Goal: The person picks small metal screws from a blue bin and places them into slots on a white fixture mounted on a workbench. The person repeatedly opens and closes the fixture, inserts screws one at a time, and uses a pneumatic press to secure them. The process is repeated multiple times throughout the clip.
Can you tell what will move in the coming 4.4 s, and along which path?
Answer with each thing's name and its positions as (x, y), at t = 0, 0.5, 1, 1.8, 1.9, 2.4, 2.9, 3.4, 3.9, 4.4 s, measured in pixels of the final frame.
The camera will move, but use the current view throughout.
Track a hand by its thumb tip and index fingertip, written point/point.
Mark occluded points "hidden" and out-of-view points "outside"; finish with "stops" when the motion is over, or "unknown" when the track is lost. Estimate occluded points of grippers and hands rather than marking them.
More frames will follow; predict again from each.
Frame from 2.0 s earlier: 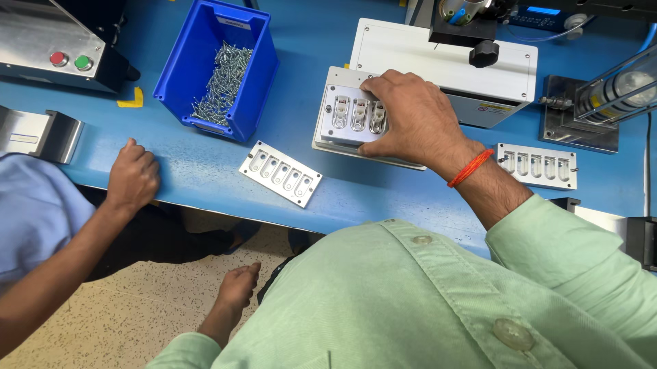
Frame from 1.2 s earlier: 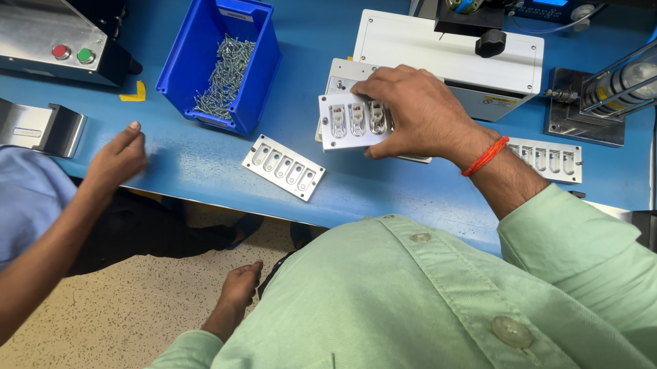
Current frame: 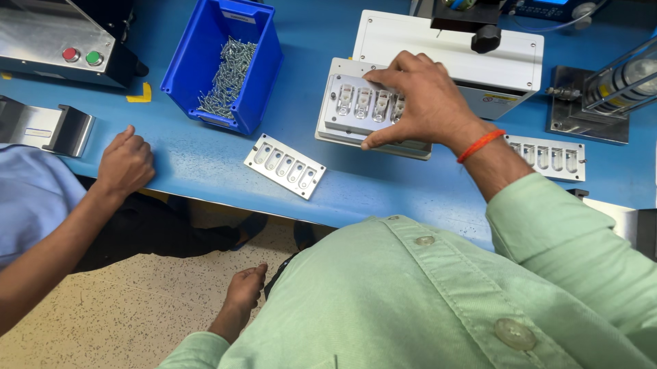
empty five-slot metal plate: (285, 166) (285, 166) (285, 166) (285, 166) (285, 166) (293, 175) (415, 157) (467, 142) (492, 144) (522, 137)
empty five-slot metal plate: (544, 158) (544, 158) (544, 158) (544, 158) (544, 158) (544, 158) (544, 158) (544, 155) (569, 159) (613, 165)
left hand: (265, 264)/(263, 281) (267, 279)/(269, 292) (258, 283)/(259, 301) (241, 279)/(241, 296) (240, 279)/(238, 296) (229, 270)/(225, 287) (239, 258)/(235, 274) (241, 261)/(239, 277) (240, 266)/(240, 280) (241, 220)/(246, 238)
right hand: (368, 158)/(371, 80) (397, 143)/(407, 85) outside (409, 186)/(410, 170) (363, 201)/(364, 179) (313, 208)/(311, 185) (439, 167)/(444, 147) (489, 167)/(479, 142) (515, 177)/(513, 148) (475, 186)/(487, 168)

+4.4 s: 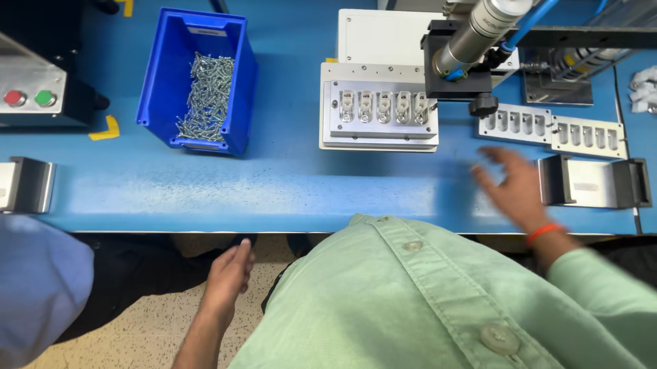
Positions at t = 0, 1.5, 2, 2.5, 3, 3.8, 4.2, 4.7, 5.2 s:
bunch of small metal springs: hidden (364, 122) (369, 132) (385, 149) (455, 128) (386, 152) (422, 145) (397, 150) (376, 155)
left hand: (246, 243)/(254, 261) (375, 122)/(383, 105) (379, 127)/(379, 114) (400, 149)/(394, 119) (469, 137)/(463, 83) (396, 153)/(400, 150) (439, 146)/(436, 126) (425, 125)/(434, 122) (381, 158)/(389, 152)
right hand: (474, 170)/(483, 150) (395, 145)/(392, 125) (497, 81)/(500, 71) (498, 83)/(504, 61) (488, 137)/(481, 120) (483, 95)/(481, 84) (495, 122)/(491, 107) (538, 73)/(542, 63) (497, 94)/(496, 85)

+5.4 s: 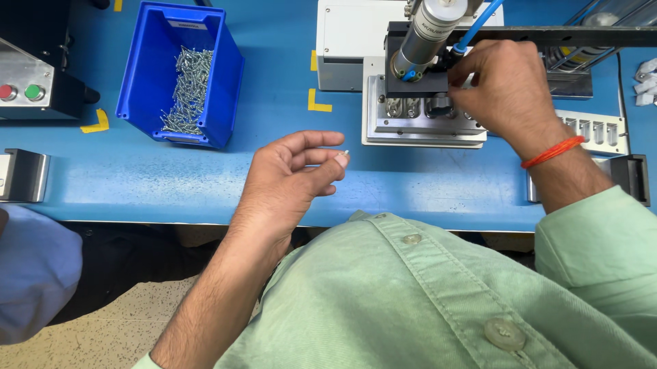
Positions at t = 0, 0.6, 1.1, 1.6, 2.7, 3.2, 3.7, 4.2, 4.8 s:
metal five-slot fixture loaded with white parts: (426, 107) (426, 107) (426, 107) (426, 107) (426, 107) (426, 107) (426, 107) (371, 97) (177, 65)
bunch of small metal springs: (345, 154) (362, 140) (325, 131) (292, 123) (320, 112) hidden hidden hidden hidden
small metal spring: hidden (366, 139) (343, 158) hidden hidden hidden hidden hidden hidden
left hand: (347, 159)/(344, 141) (362, 146)/(351, 118) (330, 142)/(336, 127) (294, 132)/(297, 117) (316, 111)/(330, 119) (284, 121)/(298, 114) (268, 136)/(282, 129) (227, 173)/(240, 165) (186, 242)/(194, 235)
right hand: (454, 89)/(453, 78) (374, 147)/(370, 129) (360, 160)/(361, 147) (382, 83)/(386, 77) (325, 116)/(324, 105) (338, 85)/(338, 77) (355, 129)/(359, 60) (378, 138)/(369, 66) (201, 95)/(201, 49)

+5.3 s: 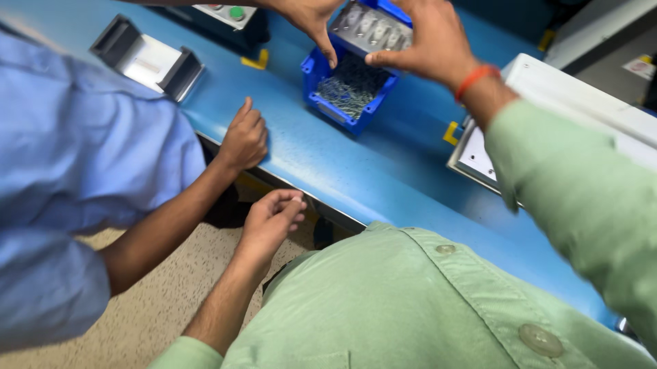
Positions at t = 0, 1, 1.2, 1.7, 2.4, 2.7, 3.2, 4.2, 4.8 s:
bunch of small metal springs: hidden (354, 72) (353, 68) (353, 56) (354, 65) (345, 62) (334, 68) hidden (615, 234)
left hand: (300, 200)/(303, 196) (356, 79)/(358, 73) (353, 68)/(354, 58) (347, 49)/(358, 45) (352, 46)/(368, 47) (351, 43)/(359, 41) (340, 39)/(347, 38) (594, 233)/(591, 223) (610, 238)/(614, 233)
right hand: (378, 65)/(390, 12) (460, 261)/(498, 229) (460, 259)/(498, 227) (462, 258)/(499, 229) (460, 256)/(499, 227) (462, 258)/(496, 226) (480, 253)/(496, 228) (647, 235)/(621, 226) outside

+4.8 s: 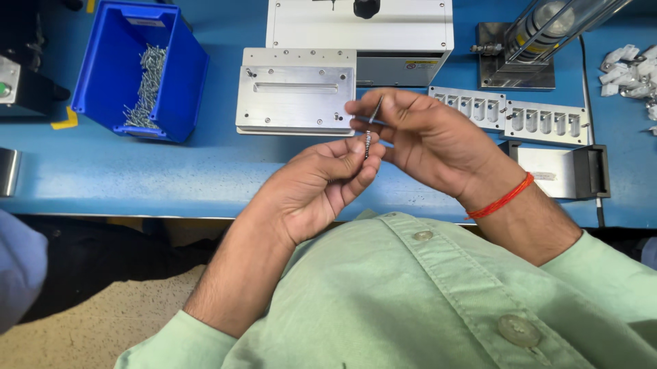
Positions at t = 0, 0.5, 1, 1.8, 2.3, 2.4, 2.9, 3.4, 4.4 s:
metal five-slot fixture loaded with white parts: hidden hidden hidden (464, 153) (464, 153) (464, 153) (464, 153) (464, 153) (273, 96)
bunch of small metal springs: (368, 141) (288, 152) (275, 146) (287, 116) (278, 117) (275, 116) (234, 104) hidden hidden
left hand: (358, 148)/(373, 140) (300, 110)/(316, 108) (282, 101)/(303, 90) (274, 98)/(304, 89) (265, 92)/(287, 85) (260, 88)/(283, 82) (207, 69)/(225, 64) (105, 45)/(131, 62) (250, 170)/(250, 187)
right hand: (385, 100)/(367, 109) (316, 99)/(323, 78) (276, 145)/(268, 126) (290, 119)/(298, 111) (288, 106)/(289, 101) (279, 108)/(280, 99) (258, 122)/(270, 110) (457, 164)/(468, 127) (306, 133)/(292, 62)

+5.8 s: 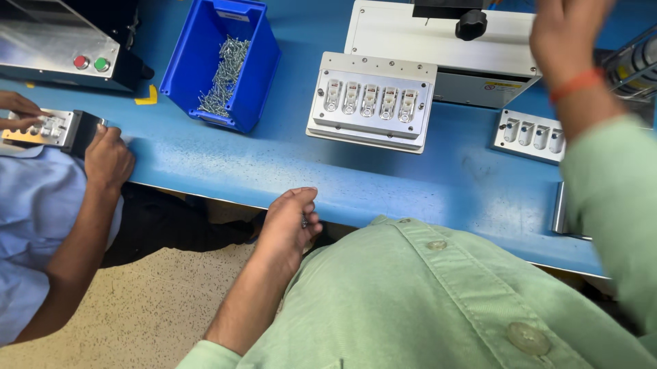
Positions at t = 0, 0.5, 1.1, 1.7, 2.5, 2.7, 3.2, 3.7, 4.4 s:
empty five-slot metal plate: (538, 137) (554, 131) (622, 124) stops
bunch of small metal springs: (305, 220) (337, 185) (331, 166) (362, 109) (349, 109) (337, 106) (345, 109) (330, 101) (330, 90)
left hand: (312, 190)/(315, 193) (342, 179)/(350, 169) (337, 165)/(350, 150) (374, 116)/(385, 98) (351, 108)/(370, 106) (346, 104)/(365, 102) (350, 110)/(361, 87) (341, 105)/(359, 93) (337, 96)/(349, 67)
right hand: outside (499, 135)/(532, 112) (561, 134)/(574, 132) (392, 114)/(389, 88) (362, 96)/(368, 104) (406, 62)/(389, 83) (384, 92)/(361, 110) (406, 77)/(382, 93) (415, 72)/(398, 84)

